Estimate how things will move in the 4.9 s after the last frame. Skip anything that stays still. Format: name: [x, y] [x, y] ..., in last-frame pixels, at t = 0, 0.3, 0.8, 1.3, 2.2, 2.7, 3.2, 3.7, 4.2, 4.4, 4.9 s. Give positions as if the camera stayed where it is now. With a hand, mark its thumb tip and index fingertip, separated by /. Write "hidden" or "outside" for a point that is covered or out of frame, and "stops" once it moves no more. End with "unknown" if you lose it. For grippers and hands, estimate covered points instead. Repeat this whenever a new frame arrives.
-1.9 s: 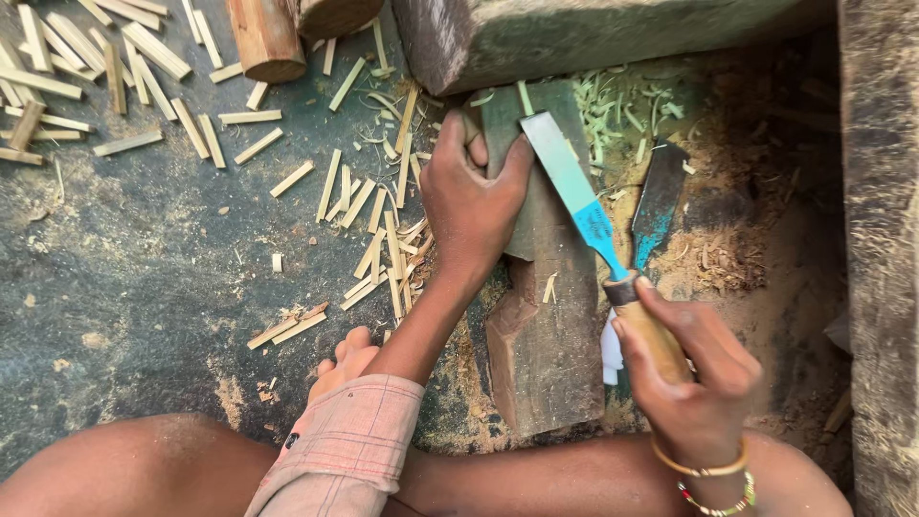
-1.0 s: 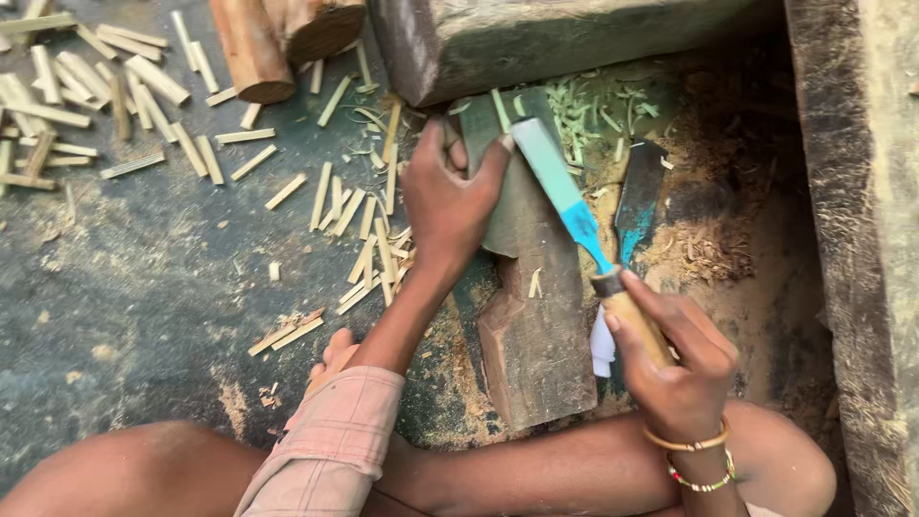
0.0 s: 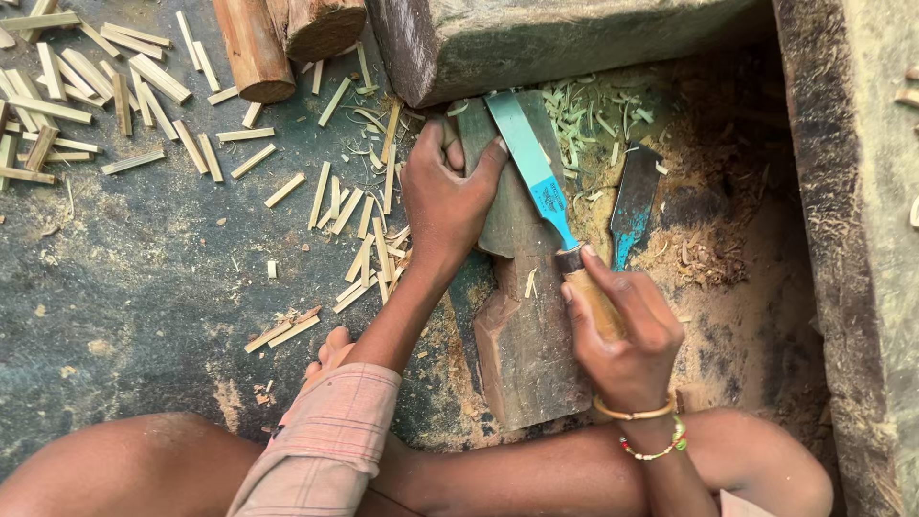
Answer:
blue chisel with wooden handle: [559, 220] [600, 219] [588, 233] [585, 236] [584, 239] [582, 241] [563, 217] [571, 240] [568, 239] [556, 228] [566, 234]
small bamboo strip: [504, 107] [506, 111] [497, 105] [496, 106] [495, 101] [494, 107] [492, 110] [490, 99] [498, 102] [489, 94] [503, 97]
left hand: [503, 141]/[458, 164] [513, 138]/[469, 139] [503, 140]/[503, 121] [491, 137]/[491, 140] [485, 139]/[482, 135] [489, 140]/[483, 138] [488, 139]/[482, 135] [482, 138]/[474, 132] [493, 138]/[483, 131] [482, 136]/[472, 127] [492, 122]/[479, 112]
right hand: [574, 290]/[588, 249] [605, 296]/[631, 255] [602, 300]/[625, 261] [599, 305]/[622, 266] [599, 309]/[616, 272] [599, 312]/[613, 269] [582, 295]/[600, 249] [588, 319]/[600, 265] [584, 317]/[593, 263] [577, 308]/[584, 260] [571, 307]/[581, 256]

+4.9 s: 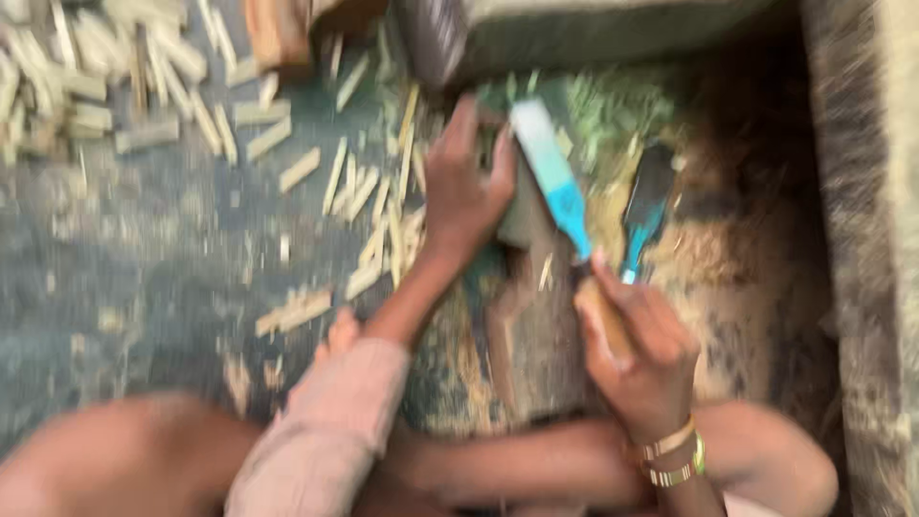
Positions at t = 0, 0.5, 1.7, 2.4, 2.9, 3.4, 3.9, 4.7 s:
blue chisel with wooden handle: [577, 234] [579, 222] [601, 268] [635, 310] outside outside [647, 394] [626, 311]
small bamboo strip: [513, 93] [520, 106] [755, 181] outside outside outside hidden hidden
left hand: [501, 118]/[488, 108] [511, 121]/[494, 99] [709, 214]/[699, 188] outside outside outside [399, 506]/[398, 477] [307, 167]/[295, 164]
right hand: [582, 308]/[592, 257] [580, 296]/[596, 244] [597, 335]/[625, 280] [620, 369]/[699, 311] outside outside [618, 334]/[647, 283] [575, 320]/[610, 261]

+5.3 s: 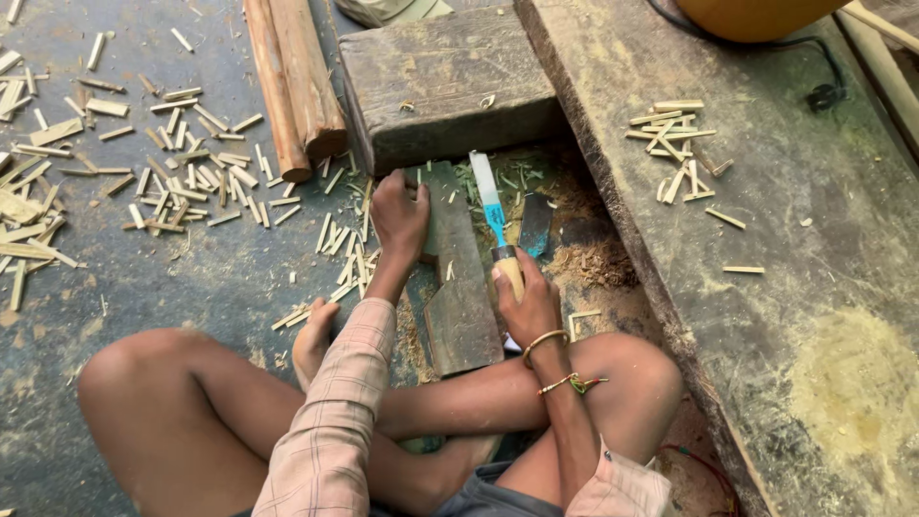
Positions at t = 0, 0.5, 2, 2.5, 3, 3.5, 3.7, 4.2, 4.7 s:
blue chisel with wooden handle: [498, 230] [486, 235] [464, 253] [462, 254] [454, 239] [456, 238] [458, 241] [453, 220] [467, 212]
left hand: [424, 186]/[409, 189] [429, 182]/[410, 189] [440, 242]/[433, 211] [454, 259]/[430, 210] [453, 251]/[427, 205] [449, 245]/[424, 202] [449, 244]/[422, 201] [445, 235]/[422, 194] [431, 229]/[423, 192]
right hand: [499, 273]/[515, 247] [488, 276]/[507, 250] [474, 295]/[479, 254] [475, 299]/[478, 257] [465, 291]/[473, 247] [465, 285]/[474, 243] [466, 283]/[474, 243] [469, 270]/[472, 229] [485, 265]/[494, 234]

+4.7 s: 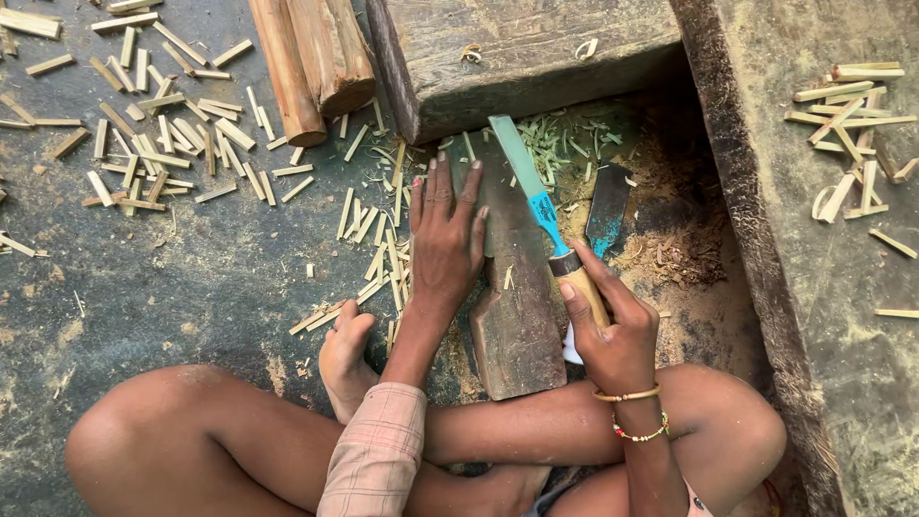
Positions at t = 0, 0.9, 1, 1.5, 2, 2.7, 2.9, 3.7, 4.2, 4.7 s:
blue chisel with wooden handle: [551, 227] [536, 251] [532, 252] [509, 252] [537, 245] [515, 262] [518, 267] [541, 246] [544, 244] [534, 252]
small bamboo strip: [468, 148] [467, 143] [465, 144] [458, 144] [492, 143] [455, 165] [449, 163] [472, 167] [465, 169] hidden
left hand: [483, 211]/[475, 163] [482, 220]/[472, 176] [484, 220]/[470, 177] [470, 215]/[456, 175] [439, 187]/[426, 157] [437, 180]/[440, 160] [432, 176]/[435, 157] [456, 197]/[463, 178] [461, 192]/[456, 183] [459, 181]/[456, 180]
right hand: [563, 287]/[578, 244] [553, 301]/[561, 259] [547, 305]/[556, 260] [515, 301]/[527, 257] [547, 299]/[561, 257] [536, 318]/[541, 272] [548, 324]/[551, 277] [558, 297]/[566, 258] [558, 295]/[567, 254] [551, 303]/[558, 259]

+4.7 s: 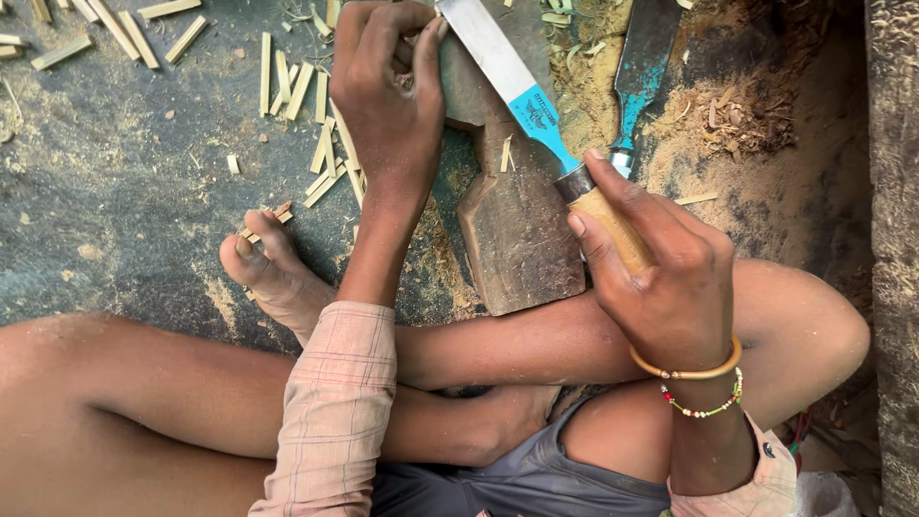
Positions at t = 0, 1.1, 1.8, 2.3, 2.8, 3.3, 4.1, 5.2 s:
blue chisel with wooden handle: [553, 141] [534, 127] [504, 109] [522, 89] [516, 127] [526, 113] [527, 107] [516, 99]
left hand: [432, 19]/[427, 16] outside outside [429, 3]/[420, 1] outside outside/[402, 3] outside outside/[405, 10]
right hand: [575, 219]/[591, 152] [551, 216]/[570, 144] [519, 193]/[535, 124] [544, 190]/[563, 115] [540, 217]/[550, 135] [546, 207]/[562, 133] [541, 197]/[556, 122] [537, 174]/[552, 111]

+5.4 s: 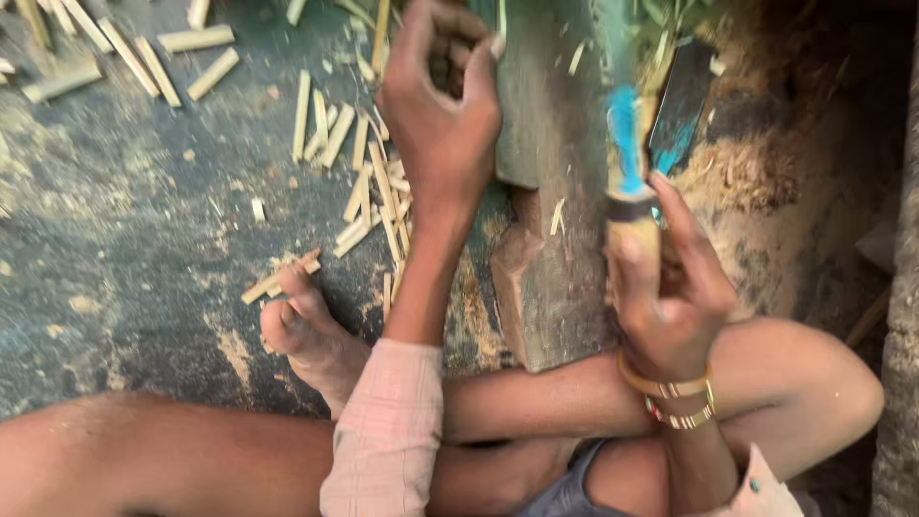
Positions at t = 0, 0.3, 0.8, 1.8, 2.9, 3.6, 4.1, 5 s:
blue chisel with wooden handle: [627, 152] [614, 167] [595, 175] [578, 167] [615, 126] [646, 144] [616, 159] [599, 158]
small bamboo strip: [503, 19] [502, 32] [511, 5] hidden [514, 0] hidden hidden hidden
left hand: [493, 36]/[480, 28] [489, 33]/[500, 5] [486, 40]/[494, 15] [488, 25]/[478, 30] [497, 19]/[490, 9] [494, 26]/[492, 31] [493, 20]/[486, 12] [490, 26]/[489, 21]
right hand: [627, 232]/[664, 175] [625, 243]/[659, 188] [605, 257]/[637, 199] [586, 250]/[618, 189] [637, 203]/[669, 155] [652, 216]/[687, 175] [627, 232]/[657, 178] [609, 236]/[641, 175]

